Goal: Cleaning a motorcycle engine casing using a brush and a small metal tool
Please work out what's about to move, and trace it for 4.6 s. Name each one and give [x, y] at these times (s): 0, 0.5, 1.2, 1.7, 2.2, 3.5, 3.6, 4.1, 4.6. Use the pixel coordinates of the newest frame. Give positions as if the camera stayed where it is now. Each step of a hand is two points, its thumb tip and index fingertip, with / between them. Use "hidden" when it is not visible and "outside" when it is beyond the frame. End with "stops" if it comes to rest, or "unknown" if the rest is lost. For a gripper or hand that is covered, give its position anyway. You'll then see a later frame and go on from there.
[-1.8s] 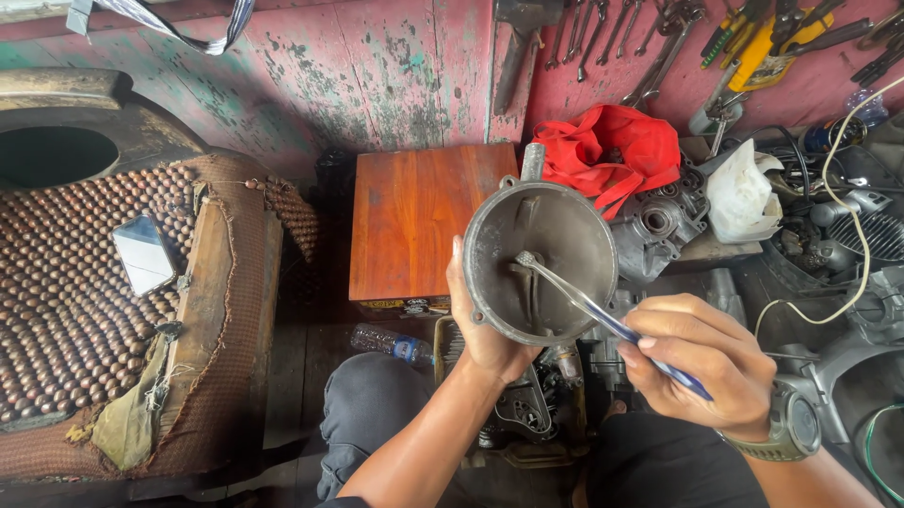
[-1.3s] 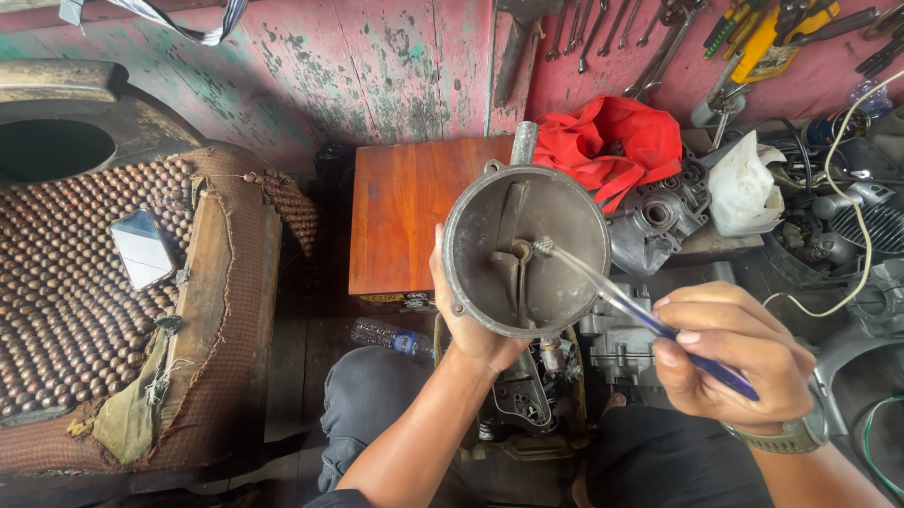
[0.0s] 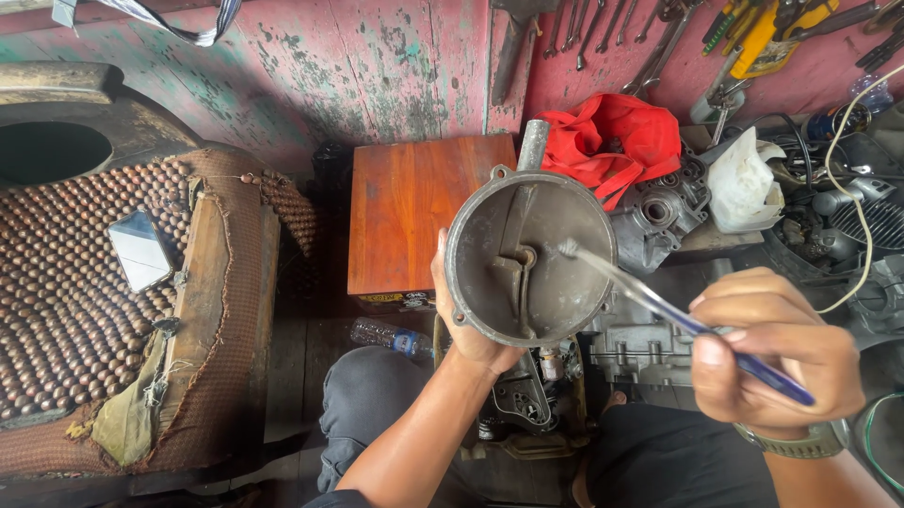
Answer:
round grey metal engine cover with spout: [531, 257] [541, 260] [572, 276] [567, 270] [566, 270] [571, 270] [570, 269] [592, 271] [606, 239]
blue-handled toothbrush: [685, 322] [677, 322] [706, 318] [721, 301] [700, 313] [713, 298] [707, 273] [733, 259] [670, 237]
left hand: [443, 238]/[509, 212] [449, 264]/[517, 245] [526, 317]/[584, 218] [524, 313]/[569, 209] [522, 301]/[574, 215] [524, 297]/[577, 230] [530, 299]/[576, 229] [558, 310]/[597, 204] [582, 277]/[629, 160]
right hand: [703, 335]/[743, 329] [704, 320]/[735, 322] [721, 307]/[751, 312] [730, 296]/[761, 297] [718, 301]/[745, 302] [742, 286]/[770, 286] [732, 282]/[759, 281] [763, 262]/[786, 263] [710, 245]/[693, 222]

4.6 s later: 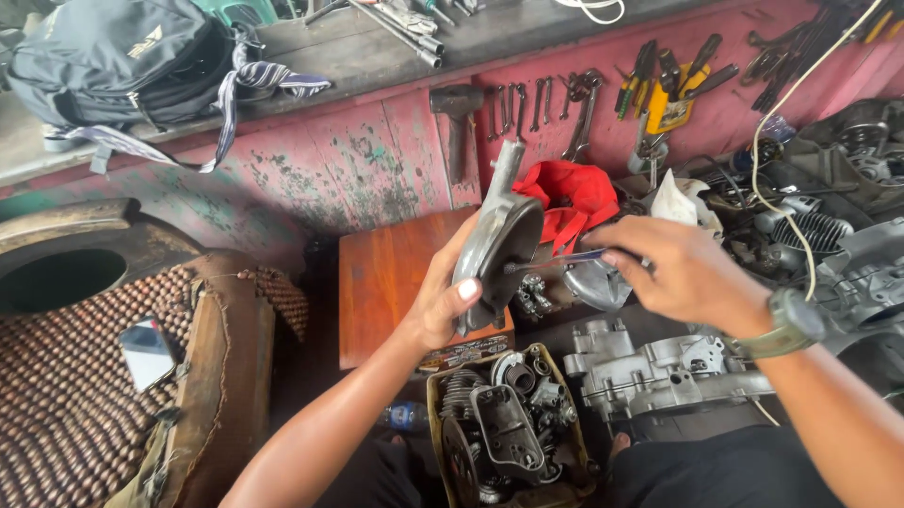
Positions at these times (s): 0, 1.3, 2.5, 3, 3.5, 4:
round grey metal engine cover with spout: [497, 257] [503, 273] [499, 290] stops
blue-handled toothbrush: [579, 258] [570, 301] [562, 312] [581, 291] [583, 301] [580, 310]
left hand: [474, 283]/[510, 202] [481, 326]/[509, 223] [479, 356]/[512, 231] [476, 358]/[515, 231] [467, 342]/[515, 243] [462, 340]/[519, 246]
right hand: [609, 259]/[592, 243] [565, 307]/[565, 306] [556, 315]/[561, 313] [564, 302]/[571, 301] [565, 311]/[565, 303] [569, 318]/[565, 315]

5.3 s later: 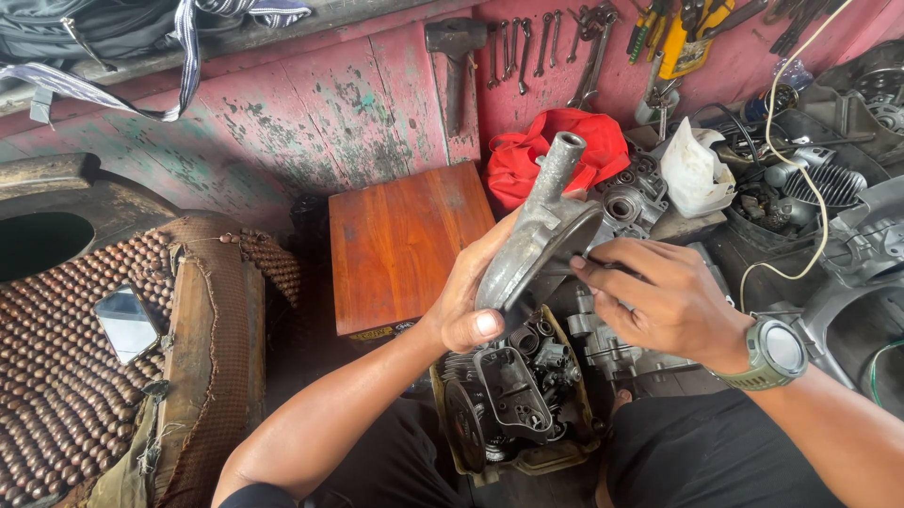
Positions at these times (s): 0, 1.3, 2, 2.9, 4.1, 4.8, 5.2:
blue-handled toothbrush: [607, 271] [599, 288] [599, 287] [608, 292] [607, 286] [609, 279] [610, 277]
left hand: [496, 329]/[555, 189] [493, 323]/[553, 190] [493, 321]/[551, 193] [494, 319]/[551, 188] [494, 312]/[548, 195] [493, 309]/[549, 191] [491, 302]/[549, 208]

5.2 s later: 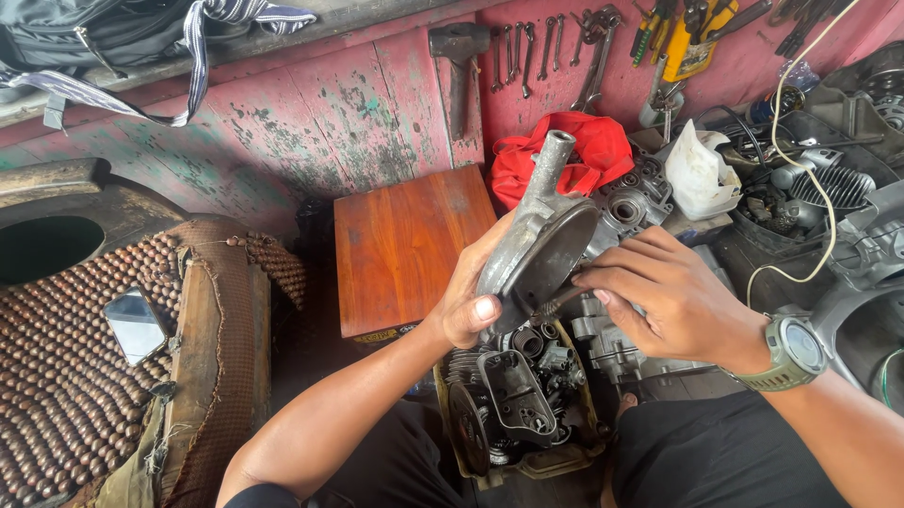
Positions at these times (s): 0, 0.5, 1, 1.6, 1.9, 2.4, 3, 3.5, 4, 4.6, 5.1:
blue-handled toothbrush: [613, 278] [620, 268] [626, 277] [626, 276] [630, 267] [637, 270] [635, 275] [636, 268] [634, 274] [638, 261] [643, 274]
right hand: [597, 291]/[582, 282] [597, 287]/[583, 278] [604, 288]/[589, 280] [606, 290]/[591, 284] [610, 279]/[596, 274] [618, 277]/[601, 274] [610, 286]/[597, 281] [610, 280]/[597, 276] [610, 285]/[602, 284] [615, 275]/[601, 270] [616, 283]/[605, 281]

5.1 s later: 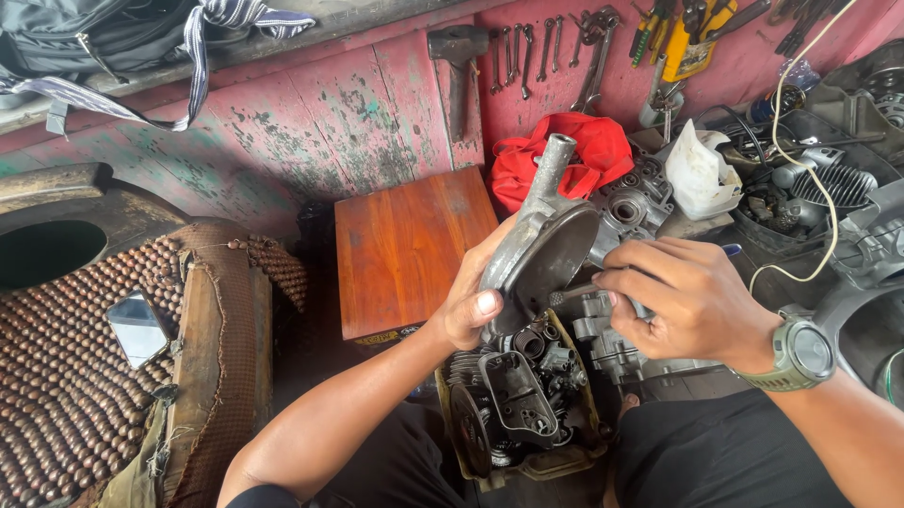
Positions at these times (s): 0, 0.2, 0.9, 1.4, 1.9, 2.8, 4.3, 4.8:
blue-handled toothbrush: [643, 275] [638, 267] [644, 265] [644, 271] [644, 266] [642, 274] [619, 275] [624, 273]
left hand: [496, 296]/[554, 219] [497, 299]/[556, 215] [501, 297]/[554, 214] [499, 295]/[552, 209] [497, 291]/[554, 215] [501, 294]/[557, 215] [497, 284]/[549, 206] [503, 281]/[557, 198]
right hand: [615, 284]/[604, 283] [612, 280]/[604, 277] [617, 277]/[618, 281] [618, 279]/[614, 284] [614, 275]/[609, 277] [614, 281]/[608, 283] [607, 287]/[589, 276] [602, 283]/[586, 273]

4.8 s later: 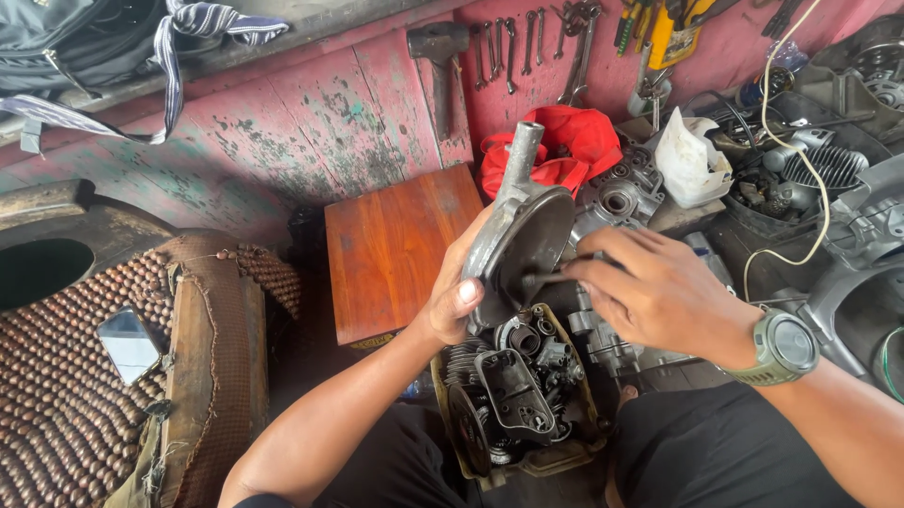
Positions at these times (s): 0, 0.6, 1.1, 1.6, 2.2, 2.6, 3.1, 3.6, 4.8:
blue-handled toothbrush: [607, 270] [610, 280] [614, 271] [609, 288] [620, 258] [615, 254] [611, 257] [621, 241] [634, 234]
left hand: [479, 286]/[535, 198] [472, 281]/[518, 185] [482, 276]/[525, 192] [474, 264]/[529, 190] [475, 255]/[533, 195] [468, 255]/[518, 198] [466, 256]/[518, 188] [458, 249]/[512, 208] [451, 237]/[513, 215]
right hand: [586, 281]/[570, 272] [591, 288]/[569, 281] [588, 286]/[572, 280] [593, 294]/[572, 289] [600, 270]/[591, 268] [611, 254]/[590, 252] [608, 256]/[593, 260] [612, 250]/[600, 254] [621, 240]/[613, 236]

